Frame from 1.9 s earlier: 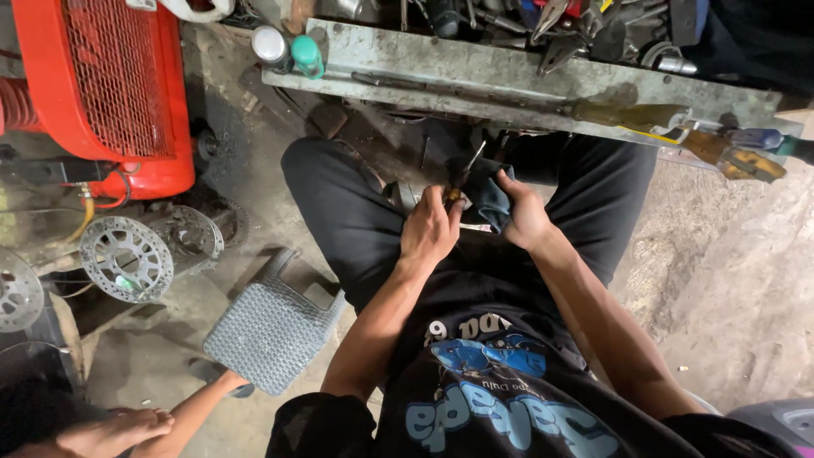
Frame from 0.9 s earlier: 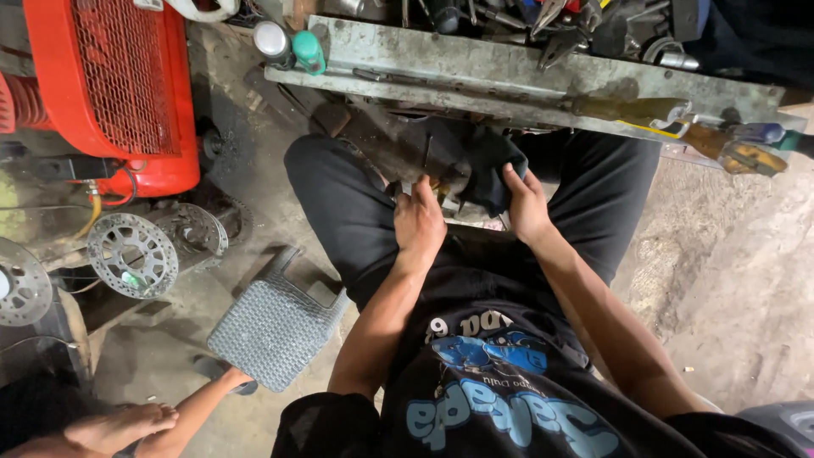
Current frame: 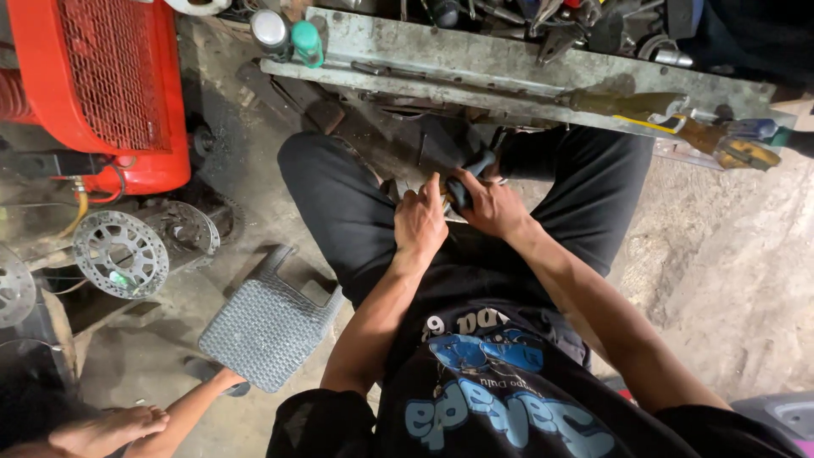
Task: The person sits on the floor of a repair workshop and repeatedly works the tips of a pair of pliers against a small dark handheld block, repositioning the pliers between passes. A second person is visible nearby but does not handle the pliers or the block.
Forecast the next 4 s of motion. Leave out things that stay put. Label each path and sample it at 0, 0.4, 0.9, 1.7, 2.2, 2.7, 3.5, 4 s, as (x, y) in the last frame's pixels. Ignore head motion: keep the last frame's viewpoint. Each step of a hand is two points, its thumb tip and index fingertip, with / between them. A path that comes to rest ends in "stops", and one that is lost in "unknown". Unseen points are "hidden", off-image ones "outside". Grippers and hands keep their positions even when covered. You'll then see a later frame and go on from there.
yellow and black long-nose pliers: (445, 198) (450, 196) (431, 201) (438, 190) (445, 193) (446, 178) (436, 174) (430, 176)
dark blue-grey cloth pad: (468, 176) (473, 184) (502, 158) (497, 179) (480, 176) (488, 175) (477, 183) (470, 185)
left hand: (435, 205)/(433, 173) (440, 206)/(441, 172) (423, 218)/(412, 181) (460, 202)/(440, 195) (438, 193)/(446, 198) (439, 180)/(445, 190) (431, 178)/(431, 174) (429, 181)/(425, 179)
right hand: (458, 207)/(453, 168) (459, 203)/(461, 179) (477, 172)/(489, 158) (514, 160)/(487, 140) (494, 177)/(480, 166) (509, 147)/(470, 144) (472, 184)/(463, 146) (469, 197)/(457, 154)

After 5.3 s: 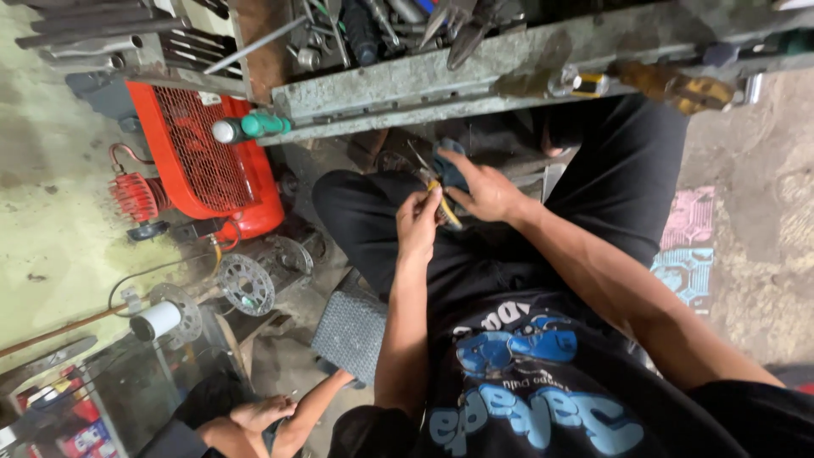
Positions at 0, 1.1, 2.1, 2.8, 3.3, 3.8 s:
yellow and black long-nose pliers: (435, 186) (433, 193) (443, 198) (439, 202) (444, 205) (419, 188)
dark blue-grey cloth pad: (449, 168) (443, 174) (457, 214) (456, 217) (462, 214) (449, 196)
left hand: (435, 188)/(437, 198) (434, 192)/(438, 196) (425, 200)/(419, 196) (423, 197)/(421, 190) (424, 198)/(423, 192) (406, 188)/(401, 186)
right hand: (450, 193)/(442, 148) (445, 187)/(430, 164) (450, 202)/(429, 182) (445, 204)/(422, 177) (445, 196)/(427, 174) (443, 201)/(437, 166)

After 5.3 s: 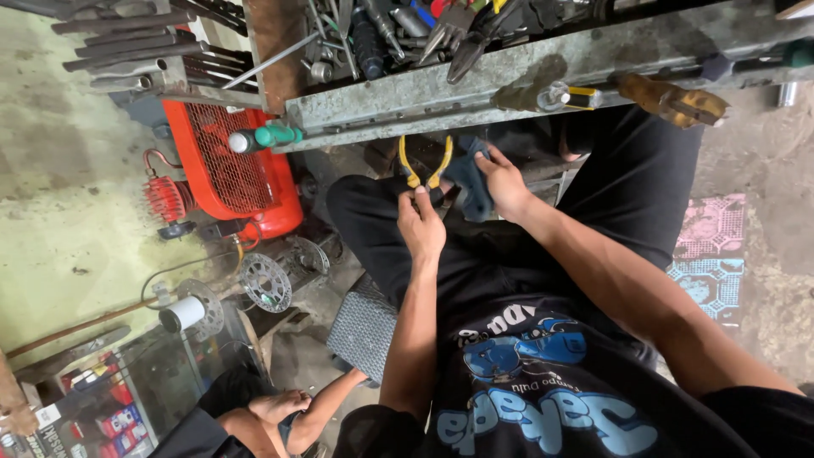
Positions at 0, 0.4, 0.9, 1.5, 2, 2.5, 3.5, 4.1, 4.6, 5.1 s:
yellow and black long-nose pliers: (424, 181) (443, 177) (454, 187) (466, 189) (432, 182) (439, 195) stops
dark blue-grey cloth pad: (472, 179) (468, 172) (479, 172) (482, 164) (481, 155) (455, 156) (469, 212) (471, 212) (473, 201) (468, 199)
left hand: (423, 187)/(425, 193) (442, 183)/(442, 189) (449, 191)/(455, 204) (465, 197)/(465, 211) (421, 194)/(438, 200) (427, 203)/(442, 214) (431, 195)/(439, 205) (440, 197)/(436, 202) stops
right hand: (473, 157)/(467, 142) (487, 142)/(456, 147) (497, 137)/(466, 144) (499, 128)/(483, 131) (493, 140)/(496, 124) (454, 166)/(450, 150) (463, 166)/(453, 179) (464, 171)/(452, 178) (465, 171)/(454, 178) (466, 168)/(452, 170)

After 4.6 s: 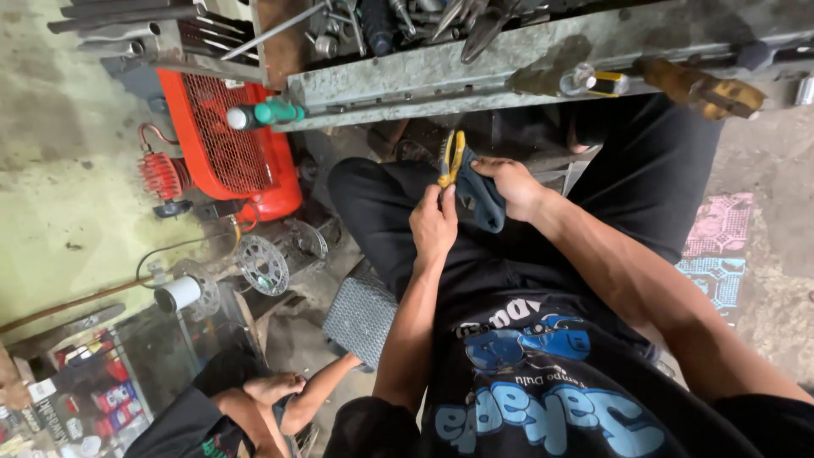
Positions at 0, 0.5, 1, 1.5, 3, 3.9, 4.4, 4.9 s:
yellow and black long-nose pliers: (446, 178) (447, 180) (437, 176) (449, 180) (437, 184) (437, 189) (445, 187) (464, 184)
dark blue-grey cloth pad: (481, 195) (476, 192) (471, 195) (478, 175) (462, 156) (459, 191) (469, 189) (489, 226)
left hand: (449, 190)/(443, 197) (452, 189)/(446, 196) (436, 183)/(448, 197) (442, 185)/(451, 203) (437, 191)/(435, 209) (433, 192)/(437, 209) (418, 192)/(436, 195) (444, 187)/(447, 178)
right hand: (474, 163)/(462, 171) (476, 160)/(461, 162) (468, 164)/(449, 164) (483, 147)/(466, 146) (466, 174)/(460, 157) (459, 209)/(453, 190) (459, 212)/(454, 189) (486, 187)/(458, 186)

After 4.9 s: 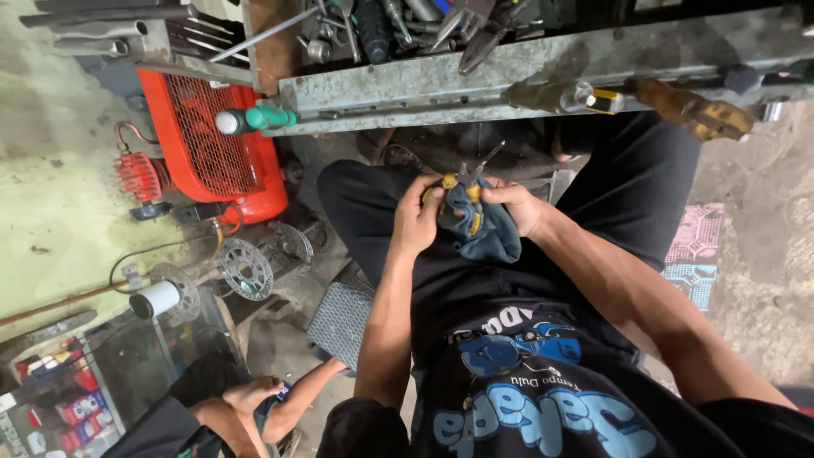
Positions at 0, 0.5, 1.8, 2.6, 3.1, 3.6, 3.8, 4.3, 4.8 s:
yellow and black long-nose pliers: (462, 186) (467, 182) (460, 180) (446, 175) (430, 166) (445, 170) (453, 170) stops
dark blue-grey cloth pad: (486, 229) (493, 220) (482, 216) (482, 186) (471, 187) (472, 180) (480, 190) (485, 205) (477, 186)
left hand: (441, 188)/(445, 180) (447, 187)/(449, 183) (445, 188)/(446, 193) (435, 189)/(430, 197) (429, 178)/(421, 181) (451, 183)/(443, 182) (455, 186)/(445, 182) stops
right hand: (484, 190)/(455, 188) (492, 177)/(466, 185) (474, 177)/(459, 177) (485, 147)/(476, 144) (461, 183)/(462, 172) (460, 185)/(465, 167) (463, 179)/(465, 168) (472, 171)/(468, 168) (464, 174)/(474, 169)

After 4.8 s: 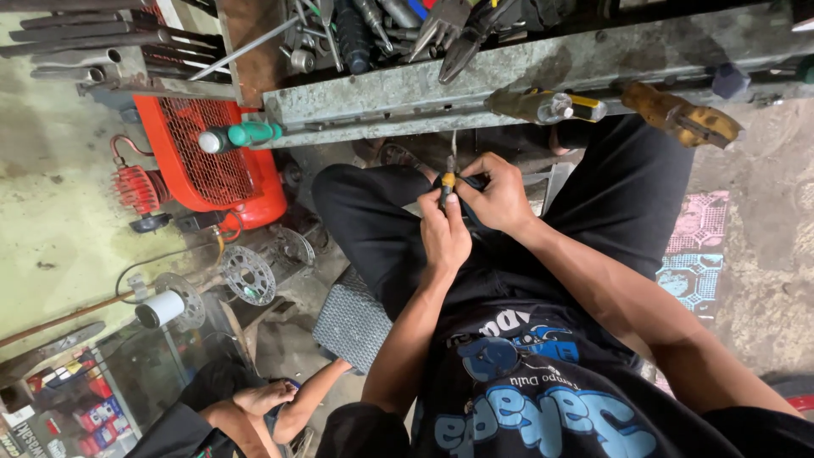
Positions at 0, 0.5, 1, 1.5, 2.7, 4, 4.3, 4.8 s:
yellow and black long-nose pliers: (449, 179) (448, 172) (404, 183) (424, 184) (454, 191) stops
dark blue-grey cloth pad: (472, 193) (475, 197) (493, 172) (478, 176) (465, 209) (461, 198) (459, 194) (472, 216)
left hand: (452, 198)/(443, 193) (445, 193)/(438, 188) (400, 205)/(400, 202) (415, 202)/(416, 202) (445, 204)/(445, 208) (448, 205)/(446, 208) (447, 205)/(444, 209) (440, 199)/(438, 205)
right hand: (458, 181)/(467, 176) (463, 180)/(474, 177) (496, 150)/(507, 143) (495, 159)/(477, 153) (459, 194)/(464, 190) (453, 197)/(466, 190) (454, 197)/(464, 188) (462, 188)/(455, 192)

